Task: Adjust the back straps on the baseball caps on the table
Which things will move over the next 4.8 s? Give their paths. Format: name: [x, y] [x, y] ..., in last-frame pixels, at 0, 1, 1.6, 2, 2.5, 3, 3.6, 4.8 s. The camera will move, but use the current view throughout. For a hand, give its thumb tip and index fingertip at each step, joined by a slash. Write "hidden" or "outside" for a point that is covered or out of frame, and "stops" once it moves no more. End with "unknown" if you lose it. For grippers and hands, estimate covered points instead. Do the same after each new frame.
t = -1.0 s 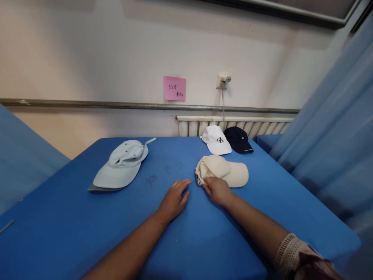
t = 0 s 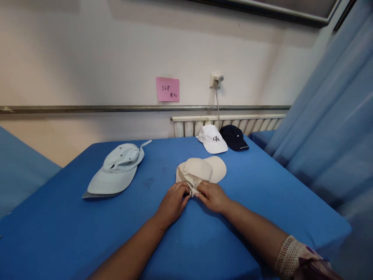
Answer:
left hand: [189, 196]/[190, 195] [188, 196]/[193, 192] [182, 189]/[183, 191] [181, 186]/[185, 188] [188, 200]/[190, 195] [190, 201]/[194, 196] [189, 193]/[191, 198] [190, 200]/[190, 201]
right hand: [196, 195]/[199, 196] [195, 197]/[199, 199] [194, 198]/[197, 199] [195, 198]/[198, 200] [200, 195]/[201, 196] [196, 202]/[190, 192] [190, 208]/[184, 189] [191, 204]/[190, 198]

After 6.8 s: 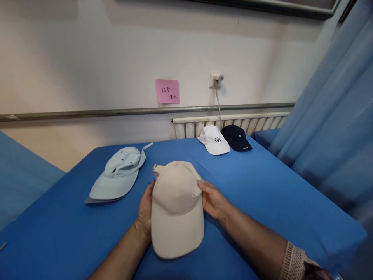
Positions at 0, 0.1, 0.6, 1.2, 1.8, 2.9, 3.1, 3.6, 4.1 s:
beige baseball cap: [177, 204] [189, 184] [160, 148] [120, 172] stops
white CK baseball cap: [214, 139] [214, 139] [214, 139] [214, 139] [214, 140] [197, 170] [199, 168] [203, 170] [200, 172]
left hand: [164, 184]/[178, 181] [170, 185]/[181, 182] [141, 170]/[142, 163] [92, 194]/[74, 194] [192, 190]/[195, 189] [180, 181]/[178, 177] [183, 183]/[179, 177] [193, 190]/[186, 185] [189, 190]/[186, 195]
right hand: [199, 182]/[195, 181] [207, 175]/[207, 169] [220, 168]/[224, 161] [206, 179]/[207, 176] [223, 150]/[224, 150] [222, 164]/[223, 161] [198, 190]/[192, 182] [197, 187]/[194, 186] [192, 192]/[189, 194]

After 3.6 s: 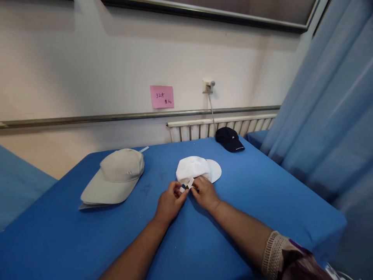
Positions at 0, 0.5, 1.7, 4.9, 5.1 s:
white CK baseball cap: [196, 170] [194, 172] [195, 174] [115, 163] [115, 163]
left hand: [188, 191]/[181, 187] [184, 191]/[182, 197] [182, 194]/[188, 192] unknown
right hand: [192, 188]/[190, 188] [188, 193]/[185, 195] [187, 200]/[187, 195] [196, 182]/[197, 179] [204, 172]/[205, 167]

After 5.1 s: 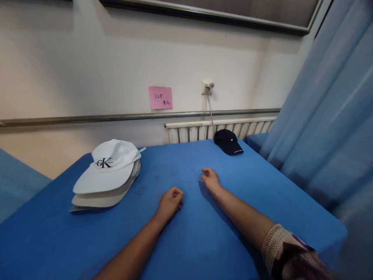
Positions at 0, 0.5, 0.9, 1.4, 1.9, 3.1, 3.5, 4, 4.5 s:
dark navy baseball cap: [228, 142] [226, 141] [214, 147] [163, 172] [176, 171] [179, 176] stops
left hand: [182, 192]/[181, 197] [187, 195]/[188, 198] [185, 192]/[186, 189] [155, 180]/[140, 176] [167, 192]/[168, 192] [183, 199]/[184, 192] [178, 197]/[178, 192] [183, 200]/[181, 197] [181, 197]/[183, 198]
right hand: [201, 175]/[202, 171] [234, 148]/[234, 150] [224, 159]/[226, 158] [207, 181]/[207, 177] [214, 171]/[214, 172] [189, 187]/[195, 192] [194, 183]/[198, 186] [196, 184]/[197, 183] [198, 183]/[200, 181]

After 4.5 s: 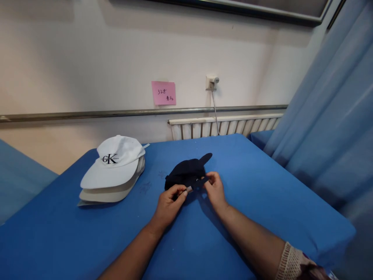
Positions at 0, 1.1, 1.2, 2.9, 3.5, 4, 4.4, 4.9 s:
dark navy baseball cap: [187, 173] [185, 180] [183, 181] [183, 194] [132, 122] [107, 160] stops
right hand: [203, 179]/[205, 177] [194, 201]/[186, 197] [184, 216]/[176, 218] [201, 178]/[201, 169] [202, 177]/[202, 173] [198, 181]/[199, 178] [199, 174]/[199, 178] [238, 133]/[221, 151]

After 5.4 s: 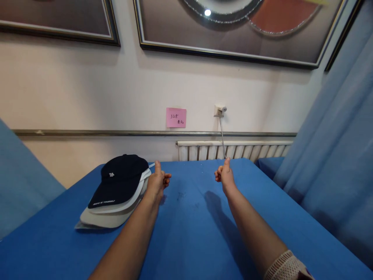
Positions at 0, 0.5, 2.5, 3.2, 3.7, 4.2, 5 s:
white CK baseball cap: [124, 206] [124, 206] [124, 206] [124, 206] [124, 206] [124, 206] [135, 182]
dark navy baseball cap: [119, 180] [119, 180] [119, 180] [146, 155] [198, 225] [203, 229] [205, 214]
left hand: [159, 160]/[164, 177] [158, 167]/[164, 186] unknown
right hand: [228, 158]/[221, 174] [226, 164]/[218, 182] [203, 220]/[205, 219] [205, 214]/[207, 214] [240, 188]/[227, 190] [215, 206]/[210, 208] [221, 196]/[221, 193]

